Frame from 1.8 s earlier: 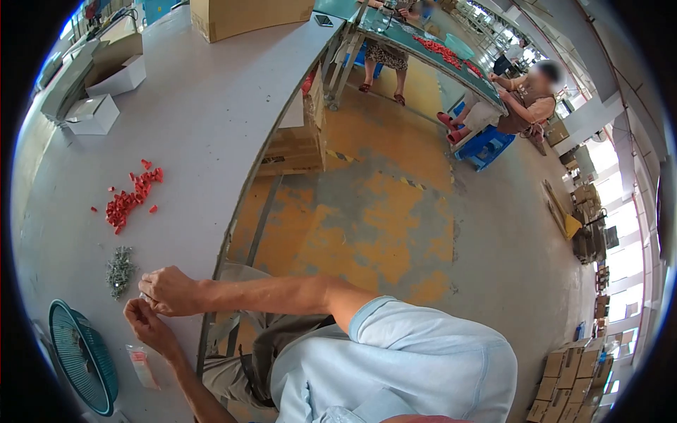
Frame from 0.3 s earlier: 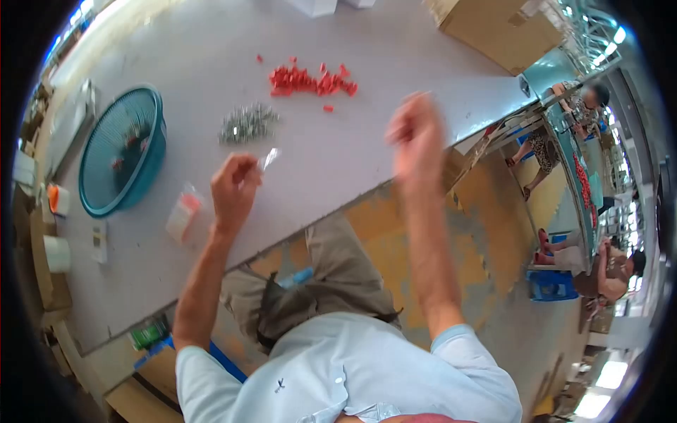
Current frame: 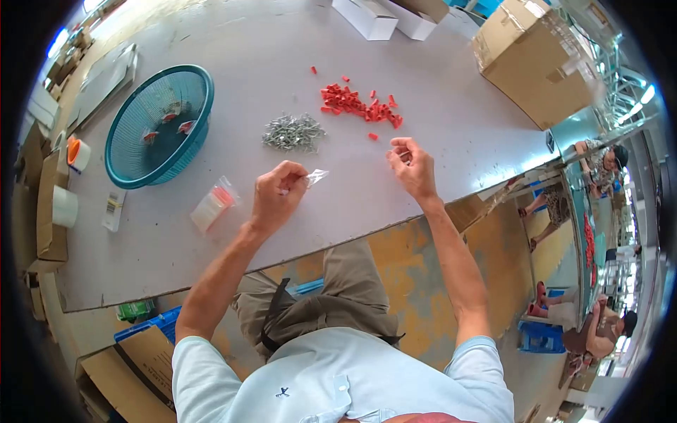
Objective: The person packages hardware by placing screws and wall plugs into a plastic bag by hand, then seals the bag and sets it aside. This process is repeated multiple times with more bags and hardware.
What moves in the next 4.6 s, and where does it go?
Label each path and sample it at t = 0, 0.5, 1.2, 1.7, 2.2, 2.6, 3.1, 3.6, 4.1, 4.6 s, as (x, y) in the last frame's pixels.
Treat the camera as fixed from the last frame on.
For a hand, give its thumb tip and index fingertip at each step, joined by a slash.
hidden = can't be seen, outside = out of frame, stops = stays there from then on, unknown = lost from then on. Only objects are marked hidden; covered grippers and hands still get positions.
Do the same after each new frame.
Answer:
small clear zip bag: (314, 177) (315, 179) (313, 179) (311, 176) (308, 175) (311, 170) (295, 165) (294, 167) (300, 172) (307, 173)
silver screw: hidden hidden hidden hidden hidden (318, 128) (315, 149) (300, 170) hidden hidden
left hand: (302, 178)/(303, 174) (305, 180)/(304, 176) (302, 182)/(305, 180) (300, 179)/(301, 175) (297, 176)/(299, 170) (297, 173)/(298, 169) (285, 166)/(283, 162) (288, 169)/(285, 164) (295, 173)/(294, 169) (300, 180)/(300, 177)
right hand: (389, 150)/(393, 144) (337, 142)/(336, 127) (318, 134)/(314, 130) (325, 139)/(320, 137) (319, 138)/(318, 138) (327, 131)/(320, 129) (326, 138)/(325, 135) (301, 170)/(305, 161) (301, 173)/(302, 166) (307, 179)/(310, 175)

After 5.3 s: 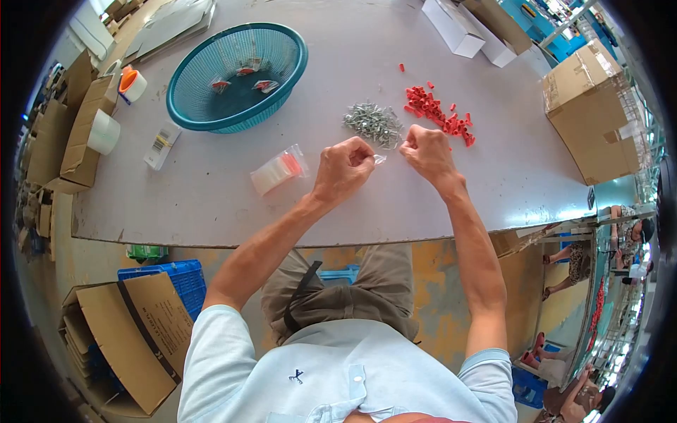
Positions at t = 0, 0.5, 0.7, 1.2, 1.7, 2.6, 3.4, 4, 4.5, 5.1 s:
small clear zip bag: (379, 160) (381, 166) (383, 166) (389, 169) (386, 167) (391, 174) (385, 151) (380, 152) (387, 170) (386, 179)
red wall plug: (447, 148) (447, 148) (447, 148) (447, 148) (389, 172) hidden hidden hidden hidden hidden
red wall plug: (401, 68) (401, 68) (401, 68) (401, 68) (401, 68) (401, 68) (400, 62) (381, 151) hidden hidden
silver screw: (399, 146) (384, 161) hidden hidden hidden hidden hidden hidden hidden hidden
left hand: (370, 157)/(370, 156) (377, 164)/(376, 160) (376, 166)/(376, 163) (380, 168)/(381, 167) (377, 165)/(378, 161) (380, 174)/(383, 170) (378, 158)/(377, 157) (378, 154)/(379, 154) (382, 168)/(388, 163) (381, 160)/(380, 171)
right hand: (406, 145)/(412, 141) (385, 159)/(388, 152) (388, 163)/(386, 157) (456, 154)/(460, 149) (393, 174)/(396, 163) (394, 175)/(398, 176) (394, 62)/(399, 57) (386, 154)/(389, 150) (391, 170)/(394, 170) (393, 170)/(394, 166)

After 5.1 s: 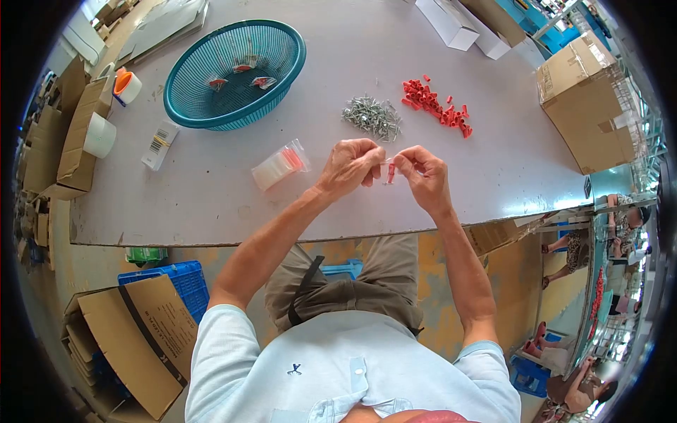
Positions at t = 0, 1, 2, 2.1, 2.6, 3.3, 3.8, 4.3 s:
small clear zip bag: (388, 170) (363, 168) (358, 169) (356, 171) (363, 176) (232, 79) stops
left hand: (382, 152)/(382, 163) (395, 174)/(392, 172) (391, 177)/(392, 172) (388, 175)/(389, 171) (386, 177)/(387, 174) (383, 182)/(380, 181) (279, 188)/(279, 177) (280, 189)/(280, 180)
right hand: (394, 162)/(396, 158) (412, 177)/(410, 176) (408, 186)/(409, 184) (408, 188)/(408, 187) (401, 185)/(401, 182) (312, 64)/(307, 65) (307, 155)/(307, 153) (297, 160)/(296, 161)

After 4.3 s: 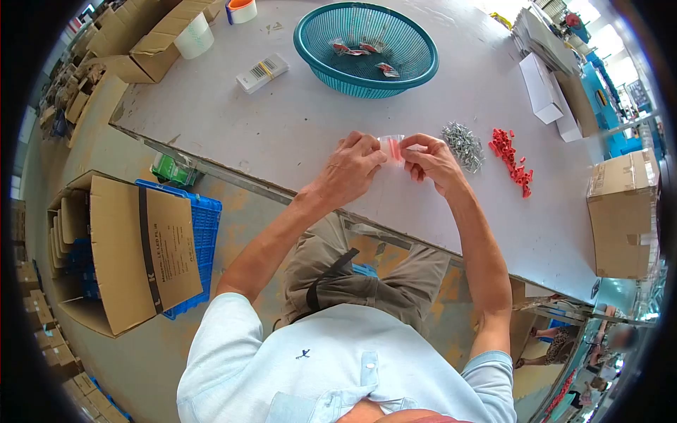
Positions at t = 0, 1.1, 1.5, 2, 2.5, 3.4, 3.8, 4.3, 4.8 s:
small clear zip bag: hidden hidden hidden (402, 153) (403, 154) (454, 181) (465, 205) (464, 205) (462, 211)
left hand: (377, 166)/(381, 159) (383, 166)/(397, 158) (387, 167)/(401, 159) (386, 175)/(405, 157) (387, 175)/(403, 158) (410, 173)/(421, 152) (459, 205)/(465, 196) (457, 204)/(456, 201) (455, 209)/(455, 205)
right hand: (403, 150)/(400, 149) (393, 157)/(397, 154) (405, 154)/(408, 155) (411, 159)/(411, 149) (413, 156)/(417, 159) (456, 180)/(458, 175) (466, 213)/(474, 202) (472, 207)/(469, 205) (464, 212)/(463, 209)

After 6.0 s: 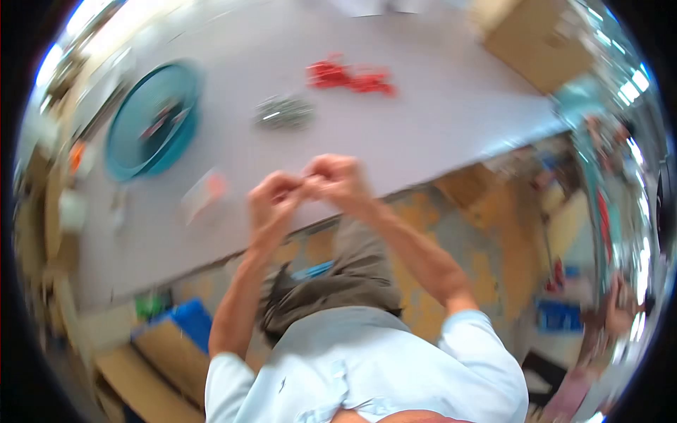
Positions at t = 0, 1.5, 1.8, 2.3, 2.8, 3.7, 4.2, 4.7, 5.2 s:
small clear zip bag: (304, 182) hidden (311, 158) (310, 151) (317, 146) (314, 152) (311, 151) (300, 143) (287, 134)
left hand: (307, 185)/(304, 185) (307, 159)/(309, 159) (304, 161)/(305, 162) (297, 156)/(298, 156) (301, 151)/(302, 148) (303, 154)/(303, 151) (303, 153)/(300, 150) (292, 144)/(289, 143) (278, 138)/(277, 137)
right hand: (311, 180)/(307, 180) (321, 160)/(327, 162) (314, 160)/(317, 165) (334, 166)/(337, 167) (333, 164)/(335, 169) (295, 122)/(297, 114) (298, 110)/(297, 110) (305, 103)/(303, 106) (308, 111)/(304, 111)

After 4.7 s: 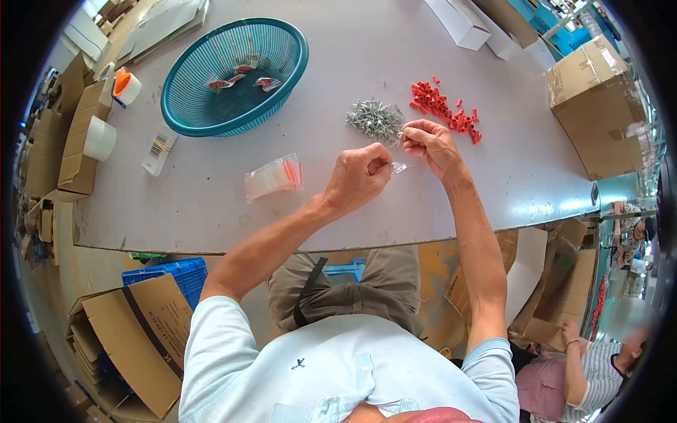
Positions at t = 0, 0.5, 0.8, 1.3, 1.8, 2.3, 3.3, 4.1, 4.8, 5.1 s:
small clear zip bag: (398, 168) (387, 154) (386, 155) (388, 157) (388, 158) (392, 160) (394, 159) (393, 165) (388, 151) (390, 149)
silver screws: (401, 133) (405, 141) (390, 156) (389, 161) hidden hidden hidden hidden hidden hidden
left hand: (389, 166)/(387, 164) (376, 154)/(376, 153) (377, 153)/(375, 151) (381, 157)/(380, 156) (383, 160)/(383, 157) (387, 163)/(386, 159) (389, 162)/(387, 160) (382, 163)/(379, 161) (383, 151)/(381, 152) (383, 154)/(382, 155)
right hand: (409, 128)/(405, 129) (415, 140)/(410, 138) (400, 156)/(395, 154) (396, 155)/(394, 154) (395, 155)/(394, 155) (395, 159)/(396, 157) (405, 157)/(402, 152) (398, 175)/(400, 173) (424, 167)/(426, 157) (410, 168)/(407, 169)

